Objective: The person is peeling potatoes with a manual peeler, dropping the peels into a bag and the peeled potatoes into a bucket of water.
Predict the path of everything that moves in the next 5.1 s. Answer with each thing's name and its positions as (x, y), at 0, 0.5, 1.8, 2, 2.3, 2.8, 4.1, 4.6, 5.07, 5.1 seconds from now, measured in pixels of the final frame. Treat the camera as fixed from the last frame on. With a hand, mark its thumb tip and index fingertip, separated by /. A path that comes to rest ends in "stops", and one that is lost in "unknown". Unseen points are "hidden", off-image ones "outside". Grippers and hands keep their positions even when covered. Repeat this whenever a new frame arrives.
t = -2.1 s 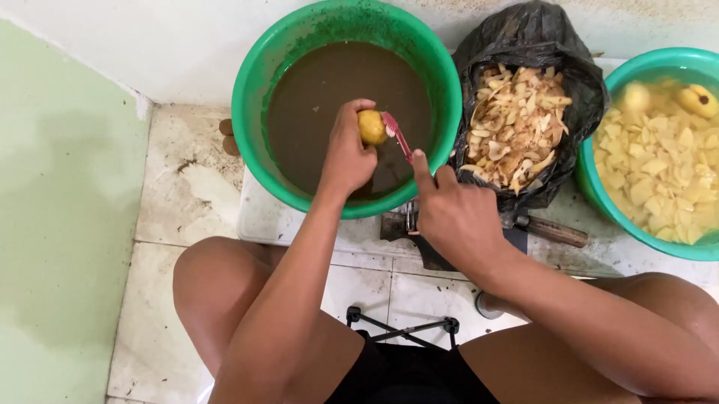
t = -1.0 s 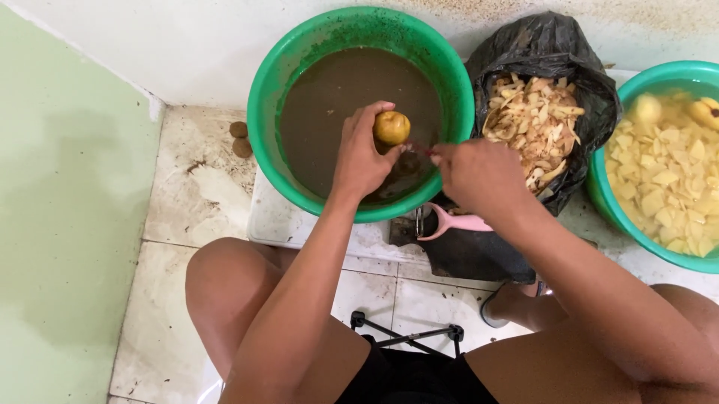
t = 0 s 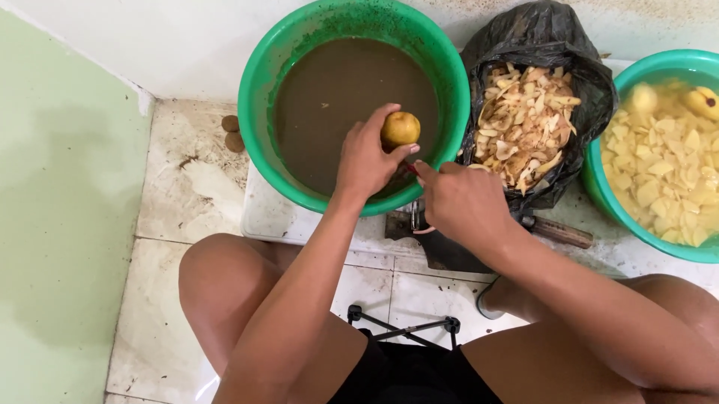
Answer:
small yellow potato: (401, 130) (380, 120) (390, 132) (394, 135) (387, 134) (381, 134) (384, 134) (392, 139) stops
pink-red toothbrush: (412, 168) (406, 165) (425, 150) (425, 149) (424, 157) (416, 156) (424, 144) (418, 152) (406, 163) (406, 162)
left hand: (414, 151)/(397, 107) (400, 135)/(383, 97) (407, 148)/(389, 117) (410, 154)/(395, 121) (406, 151)/(391, 122) (398, 151)/(387, 127) (403, 145)/(392, 118) (387, 126)/(402, 123) (376, 123)/(398, 121) (374, 123)/(398, 121)
right hand: (432, 182)/(420, 172) (424, 174)/(419, 176) (449, 193)/(434, 159) (447, 192)/(433, 162) (446, 200)/(434, 168) (441, 199)/(423, 169) (450, 174)/(434, 152) (438, 170)/(427, 161) (426, 180)/(436, 187) (427, 179)/(438, 188)

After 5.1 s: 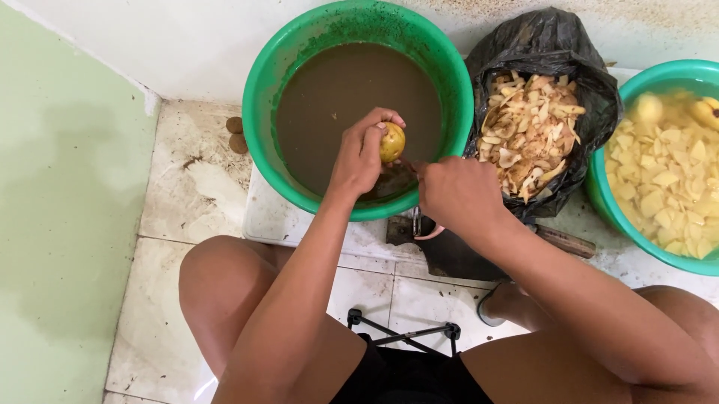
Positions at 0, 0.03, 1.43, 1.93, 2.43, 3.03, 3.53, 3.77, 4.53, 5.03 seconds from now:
pink-red toothbrush: (407, 166) (407, 165) (427, 141) (424, 147) (419, 151) (423, 152) (426, 153) (428, 151) (418, 147) (412, 142)
left hand: (377, 125)/(400, 124) (375, 125)/(400, 124) (391, 142)/(397, 113) (414, 162)/(402, 125) (416, 161)/(396, 133) (417, 162)/(396, 134) (422, 164)/(402, 134) (423, 167)/(406, 133) (416, 147)/(402, 120) (421, 165)/(402, 138)
right hand: (427, 183)/(437, 191) (428, 183)/(438, 191) (452, 163)/(445, 159) (451, 187)/(436, 158) (439, 194)/(431, 164) (443, 197)/(433, 166) (446, 193)/(435, 163) (451, 195)/(436, 165) (444, 195)/(428, 162) (440, 183)/(424, 153)

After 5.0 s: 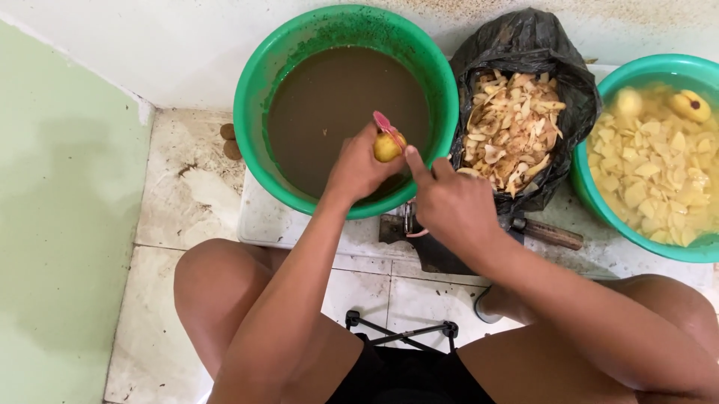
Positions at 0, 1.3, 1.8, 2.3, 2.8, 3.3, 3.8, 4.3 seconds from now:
small yellow potato: (388, 146) (379, 141) (378, 141) (379, 136) (375, 128) (379, 133) (381, 136) (374, 128)
pink-red toothbrush: (399, 143) (405, 152) (396, 155) (412, 152) (416, 136) (399, 151) (403, 148) (418, 132)
left hand: (408, 164)/(390, 139) (396, 156)/(379, 128) (393, 157)/(375, 129) (381, 153)/(382, 120) (380, 149)/(378, 109) (395, 155)/(375, 111) (399, 154)/(378, 111) (391, 145)/(367, 102)
right hand: (427, 181)/(410, 153) (432, 192)/(417, 164) (430, 204)/(408, 168) (432, 166)/(422, 159) (437, 156)/(428, 143) (425, 197)/(410, 164) (428, 188)/(413, 161) (438, 156)/(430, 144)

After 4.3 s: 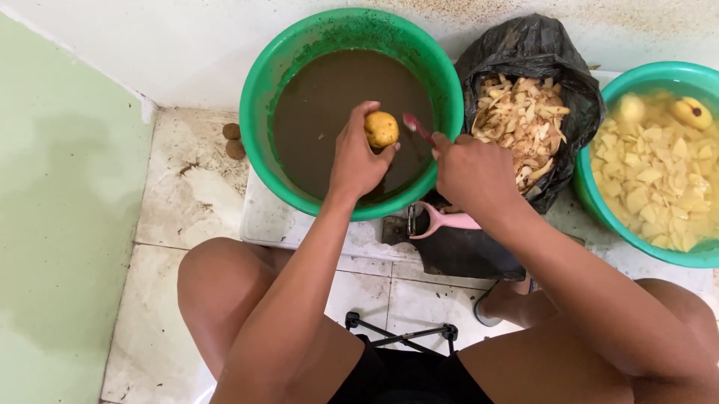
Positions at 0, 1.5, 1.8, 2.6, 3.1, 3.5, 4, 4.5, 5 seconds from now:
small yellow potato: (381, 129) (394, 143) (391, 141) (381, 135) (399, 139) (404, 132) (390, 115) (397, 132) (403, 131)
pink-red toothbrush: (425, 135) (408, 145) (404, 149) (414, 148) (425, 140) (429, 127) (416, 152) (435, 151) (428, 133)
left hand: (398, 147)/(374, 104) (411, 159)/(392, 122) (408, 160)/(387, 124) (396, 156)/(375, 113) (406, 162)/(396, 115) (420, 157)/(402, 107) (400, 125)/(382, 93) (408, 153)/(388, 111) (416, 155)/(400, 109)
right hand: (444, 159)/(436, 146) (434, 187)/(419, 151) (431, 191)/(415, 157) (453, 178)/(431, 160) (448, 169)/(438, 145) (449, 161)/(444, 134) (442, 185)/(432, 162) (447, 166)/(440, 155) (451, 177)/(441, 146)

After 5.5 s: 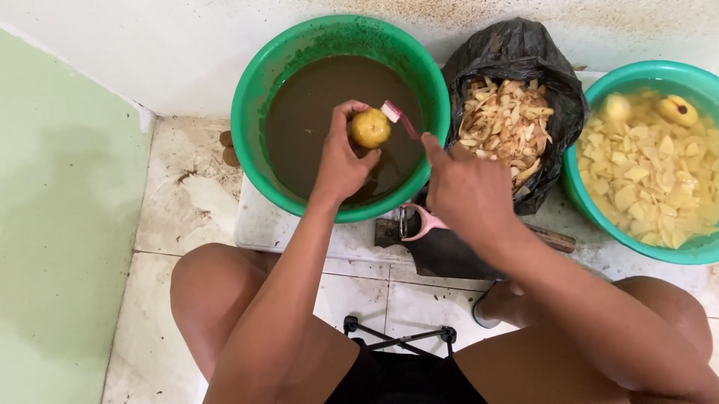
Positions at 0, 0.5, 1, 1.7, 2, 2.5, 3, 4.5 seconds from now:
small yellow potato: (370, 128) (381, 136) (364, 131) (365, 140) (376, 149) (378, 149) (379, 148) (364, 143)
pink-red toothbrush: (411, 130) (405, 164) (404, 167) (409, 169) (412, 155) (408, 166) (410, 160) (427, 154)
left hand: (379, 151)/(364, 109) (394, 157)/(381, 113) (381, 147)/(361, 109) (382, 160)/(360, 118) (392, 170)/(371, 126) (398, 170)/(384, 124) (398, 167)/(378, 124) (383, 160)/(360, 124)
right hand: (442, 167)/(426, 137) (422, 172)/(417, 176) (428, 180)/(428, 184) (434, 188)/(425, 177) (444, 195)/(427, 168) (427, 210)/(421, 178) (433, 204)/(420, 171) (448, 171)/(436, 155)

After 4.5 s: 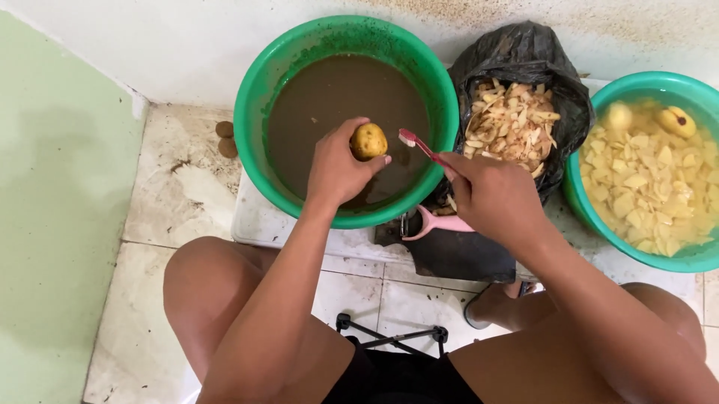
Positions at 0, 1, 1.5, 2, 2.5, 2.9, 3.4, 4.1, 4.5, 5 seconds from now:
small yellow potato: (368, 141) (383, 153) (391, 158) (382, 142) (390, 139) (391, 142) (385, 134) (375, 142) (368, 135) (372, 134)
pink-red toothbrush: (431, 155) (400, 158) (407, 159) (410, 147) (423, 144) (416, 144) (419, 139) (400, 150) (410, 156) (413, 158)
left hand: (387, 159)/(365, 122) (399, 172)/(385, 139) (401, 175)/(388, 137) (378, 160)/(383, 119) (395, 161)/(393, 117) (401, 164)/(388, 121) (397, 154)/(380, 113) (389, 160)/(370, 124) (382, 152)/(358, 119) (387, 150)/(367, 115)
right hand: (452, 172)/(440, 156) (426, 200)/(410, 174) (430, 204)/(416, 170) (432, 188)/(423, 157) (446, 184)/(434, 157) (439, 185)/(427, 156) (441, 177)/(429, 147) (424, 191)/(411, 161) (431, 190)/(420, 169) (435, 180)/(423, 167)

